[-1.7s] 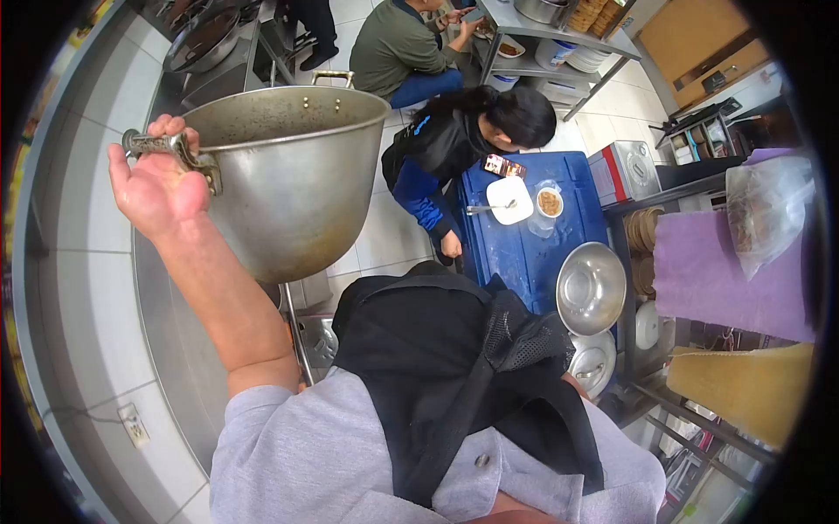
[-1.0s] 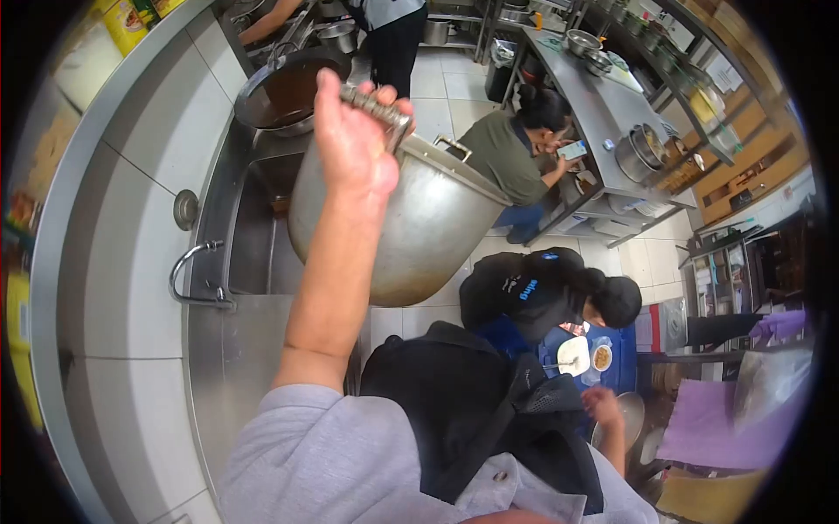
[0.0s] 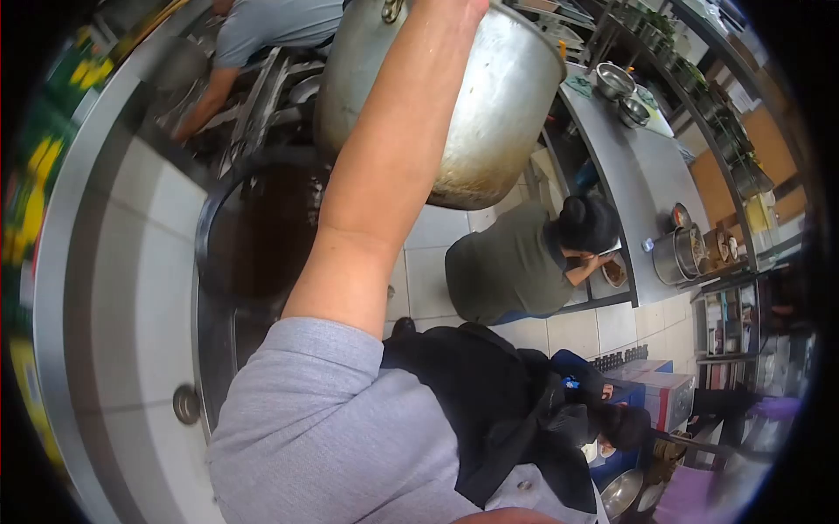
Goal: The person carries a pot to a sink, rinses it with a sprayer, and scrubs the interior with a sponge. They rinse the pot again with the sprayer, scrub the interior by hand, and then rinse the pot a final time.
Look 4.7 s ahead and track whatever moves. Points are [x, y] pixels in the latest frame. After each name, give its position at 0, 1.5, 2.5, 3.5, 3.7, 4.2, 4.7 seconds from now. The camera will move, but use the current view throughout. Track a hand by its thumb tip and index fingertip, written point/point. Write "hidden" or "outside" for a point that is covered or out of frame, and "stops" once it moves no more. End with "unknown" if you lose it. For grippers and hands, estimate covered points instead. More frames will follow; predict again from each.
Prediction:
large metal stockpot: [452, 105] [492, 41] outside outside outside [597, 4] [622, 34]
left hand: outside [488, 18]/[487, 25] outside outside outside [609, 2]/[606, 2] [629, 32]/[626, 30]
right hand: [546, 415]/[546, 410] [576, 139]/[575, 143] outside [541, 0]/[547, 4] [507, 30]/[507, 36] [548, 35]/[548, 40] [577, 37]/[574, 40]

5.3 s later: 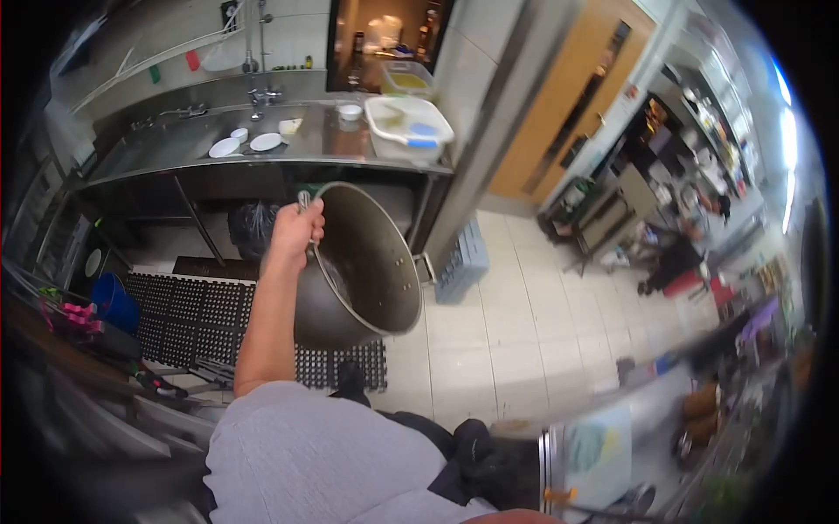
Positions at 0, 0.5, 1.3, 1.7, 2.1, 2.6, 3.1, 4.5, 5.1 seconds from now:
large metal stockpot: [357, 266] [269, 162] [179, 110] [186, 79] [214, 82] [222, 82] [206, 92] [236, 74] [283, 70]
pre-rinse sprayer with spring hose: [250, 63] [250, 63] [250, 63] [250, 63] [240, 59] [272, 100] [272, 100] [284, 63] [317, 52]
chrome faucet handle: hidden [274, 93] [274, 93] [274, 93] [274, 93] [274, 93] [278, 91] hidden [265, 77]
left hand: [322, 198]/[316, 212] [238, 140]/[239, 147] [137, 72]/[139, 80] [160, 58]/[162, 62] [190, 65]/[190, 67] [194, 68]/[194, 71] [173, 73]/[175, 76] [223, 58]/[222, 61] [254, 58]/[257, 62]
right hand: [536, 479]/[532, 480] [489, 346]/[487, 352] [317, 132]/[318, 137] [254, 110]/[259, 100] [245, 80]/[253, 77] [296, 84]/[295, 89] [279, 82]/[286, 85] [273, 20]/[274, 28] [293, 16]/[295, 23]

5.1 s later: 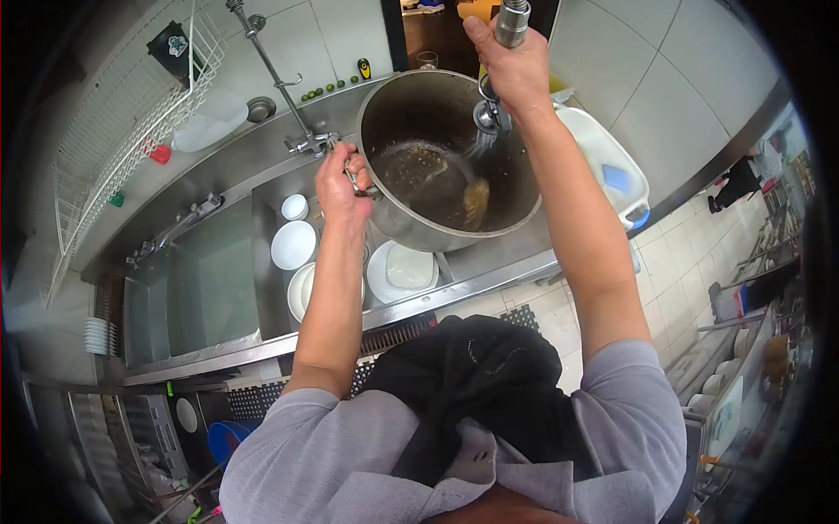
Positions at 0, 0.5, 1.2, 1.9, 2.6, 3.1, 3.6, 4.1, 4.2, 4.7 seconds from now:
large metal stockpot: [448, 160] [425, 157] [430, 158] [468, 176] [460, 174] [455, 168] [453, 169] [445, 171] [441, 170] [437, 167]
pre-rinse sprayer with spring hose: [493, 94] [425, 74] [453, 152] [528, 147] [448, 188] [447, 101] [461, 147] [461, 187] [484, 191] [475, 95]
left hand: [340, 139]/[350, 144] [321, 152]/[333, 157] [335, 168]/[338, 176] [372, 187]/[374, 189] [356, 179]/[361, 183] [349, 178]/[355, 182] [352, 179]/[354, 184] [360, 183]/[360, 186] [357, 183]/[357, 187] [346, 184]/[349, 189]
right hand: [465, 18]/[485, 44] outside/[436, 10] [425, 39]/[441, 60] [480, 65]/[495, 80] [413, 97]/[435, 120] [431, 46]/[452, 60] [438, 63]/[459, 88] [436, 87]/[456, 114] [441, 100]/[465, 122] [460, 27]/[478, 49]

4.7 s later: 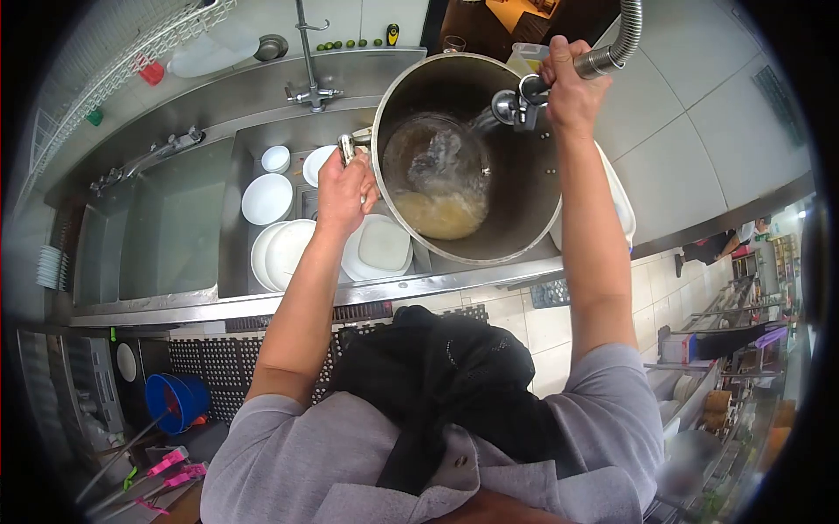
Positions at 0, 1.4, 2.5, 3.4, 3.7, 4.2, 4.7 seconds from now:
large metal stockpot: [468, 159] [439, 159] [149, 272] [146, 275] [143, 290] [153, 306] [162, 328]
pre-rinse sprayer with spring hose: [527, 100] [501, 115] [366, 106] [372, 146] [367, 160] stops
left hand: [365, 149]/[366, 156] [355, 143]/[353, 154] [46, 259]/[50, 274] [45, 281]/[50, 295] [43, 305]/[50, 315] [53, 314]/[59, 331] [64, 335]/[70, 347]
right hand: [548, 33]/[557, 61] [518, 45]/[527, 70] [333, 61]/[343, 64] [371, 117]/[343, 102] [371, 89]/[349, 95] [339, 92]/[335, 91] [346, 93]/[342, 88]

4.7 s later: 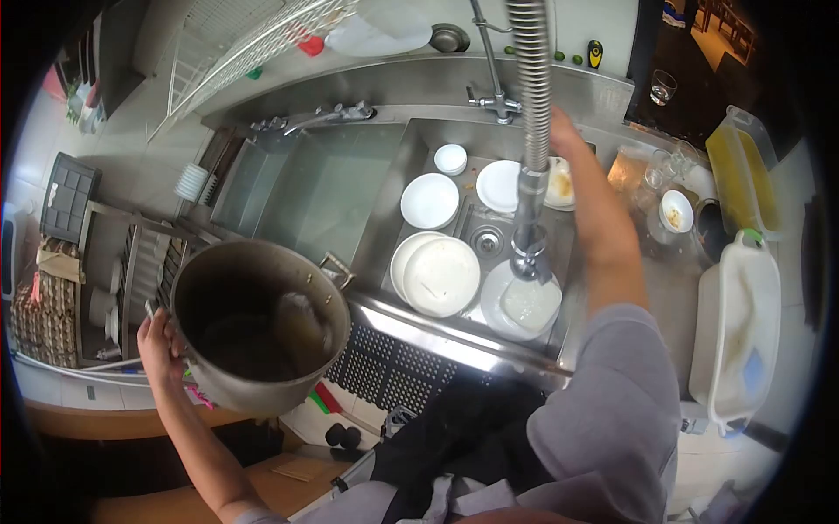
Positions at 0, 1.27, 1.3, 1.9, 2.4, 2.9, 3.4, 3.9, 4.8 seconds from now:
large metal stockpot: [258, 325] [305, 287] [306, 289] [335, 262] [335, 270] [349, 403] outside [680, 382] [730, 388]
left hand: [158, 306]/[161, 318] [285, 177]/[275, 187] [285, 178]/[276, 189] [327, 162]/[325, 173] [202, 209]/[210, 221] [135, 331]/[166, 300] outside [713, 306]/[711, 279] [779, 321]/[774, 298]
right hand: [535, 115]/[531, 107] [564, 373]/[564, 365] [564, 373]/[564, 366] [563, 371]/[564, 366] [562, 372]/[562, 365] [528, 389]/[519, 371] [703, 489]/[701, 475] [709, 407]/[706, 402] [736, 362]/[741, 343]

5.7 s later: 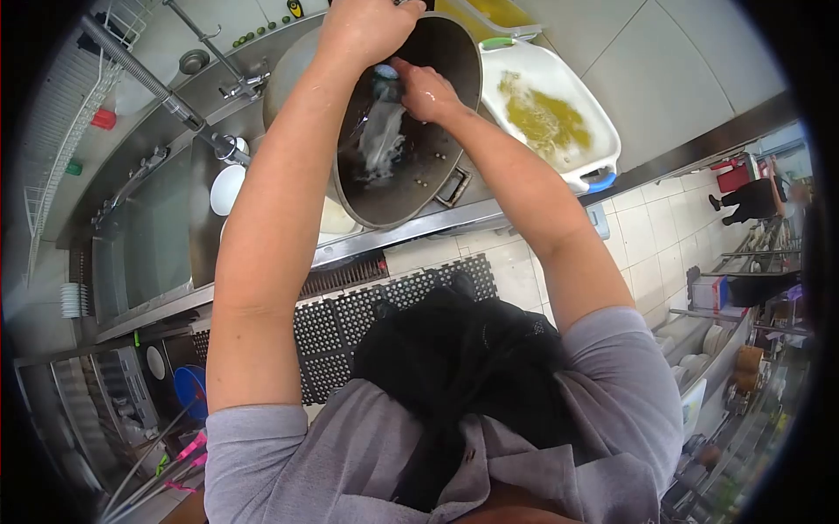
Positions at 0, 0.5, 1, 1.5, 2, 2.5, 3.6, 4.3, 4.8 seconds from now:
large metal stockpot: [387, 124] [423, 106] [419, 108] [390, 116] [392, 105] [408, 87] [414, 97] [416, 94] [404, 99]
blue and green sponge: [385, 79] [556, 108] [550, 96] [410, 115] [356, 175] [340, 156] [405, 133] [357, 149] [358, 159]
left hand: [418, 2]/[402, 1] [425, 0]/outside [418, 0]/outside [412, 13]/outside [423, 12]/outside outside [421, 17]/outside [410, 20]/[421, 14] [402, 18]/[412, 18]
right hand: [412, 87]/[399, 63] [561, 117]/[560, 98] [544, 89]/[545, 85] [422, 116]/[416, 104] [377, 183]/[362, 165] [336, 172]/[333, 160] [401, 169]/[393, 157] [355, 165]/[351, 155] [361, 176]/[350, 168]

